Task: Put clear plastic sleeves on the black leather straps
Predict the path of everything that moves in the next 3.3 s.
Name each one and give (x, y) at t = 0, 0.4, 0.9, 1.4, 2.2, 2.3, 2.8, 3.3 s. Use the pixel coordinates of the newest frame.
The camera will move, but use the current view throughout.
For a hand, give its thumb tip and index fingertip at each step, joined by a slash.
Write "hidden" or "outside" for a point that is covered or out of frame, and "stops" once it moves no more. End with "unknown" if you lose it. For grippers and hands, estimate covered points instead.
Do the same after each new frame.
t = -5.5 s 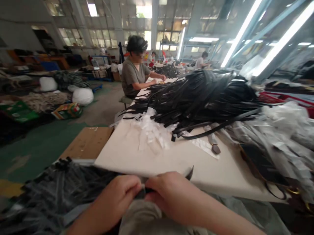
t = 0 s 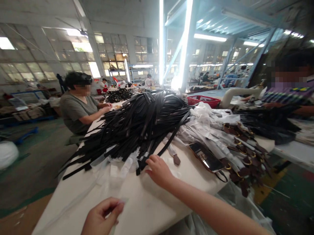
black leather strap: (171, 139) (169, 141) (171, 154) (174, 155) (180, 163) (180, 169) (169, 188) outside
clear plastic sleeve: (115, 221) outside outside outside (128, 234) outside outside outside
left hand: (129, 200)/(124, 207) (132, 208)/(127, 216) (130, 211)/(127, 220) (132, 215)/(131, 224) (140, 229)/outside (133, 234)/outside outside outside
right hand: (147, 171)/(145, 169) (152, 166)/(149, 165) (146, 201)/(145, 203) (150, 205)/(149, 209) (152, 222)/(155, 216) (155, 217)/(162, 212) (146, 228)/(153, 227) (128, 228)/(137, 225)

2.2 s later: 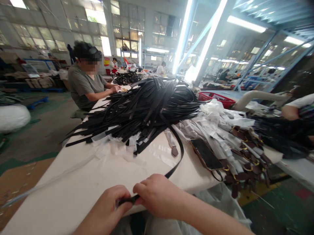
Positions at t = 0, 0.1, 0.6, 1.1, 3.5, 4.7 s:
black leather strap: (181, 153) (179, 159) (170, 172) (107, 203) hidden hidden
clear plastic sleeve: (118, 204) (115, 206) (109, 215) (99, 209) hidden hidden
black leather strap: hidden hidden hidden hidden (145, 145) (167, 132)
left hand: (129, 202)/(127, 209) (122, 204)/(118, 214) (112, 209)/(102, 234) (95, 202)/(85, 225) unknown
right hand: (142, 199)/(145, 195) (145, 196)/(152, 193) (135, 203)/(142, 203) (118, 199)/(128, 198) (147, 148)/(143, 145) (145, 149)/(145, 151)

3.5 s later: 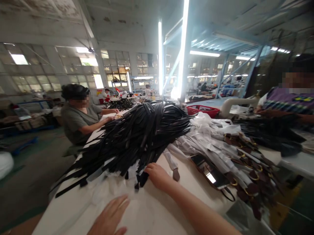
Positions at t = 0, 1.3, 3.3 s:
black leather strap: (146, 174) (165, 156) outside
clear plastic sleeve: hidden (128, 184) outside
right hand: (149, 176)/(145, 174) (146, 180)/(147, 183) outside

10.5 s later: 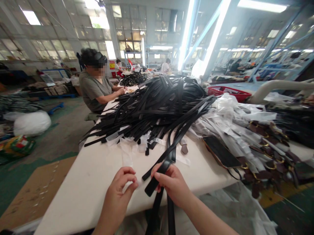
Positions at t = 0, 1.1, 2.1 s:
left hand: (136, 180)/(136, 186) (135, 180)/(134, 192) (140, 185)/(139, 191)
right hand: (154, 174)/(152, 176) (145, 169)/(145, 168) (143, 175)/(145, 180)

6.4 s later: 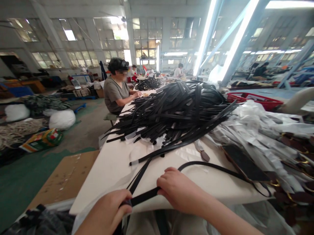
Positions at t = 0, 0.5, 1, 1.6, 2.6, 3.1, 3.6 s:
black leather strap: (150, 194) (145, 187) (144, 212) (130, 211) hidden hidden hidden
clear plastic sleeve: (125, 204) (128, 201) (126, 219) (119, 215) hidden hidden hidden
left hand: (132, 205)/(136, 204) (126, 206)/(134, 189) (129, 221)/(139, 196) (120, 212)/(129, 189) unknown
right hand: (156, 196)/(159, 196) (155, 194)/(158, 197) (155, 205)/(155, 209) (146, 201)/(150, 205) (84, 210)/(84, 206) (168, 176)/(167, 178) (174, 168)/(170, 167)

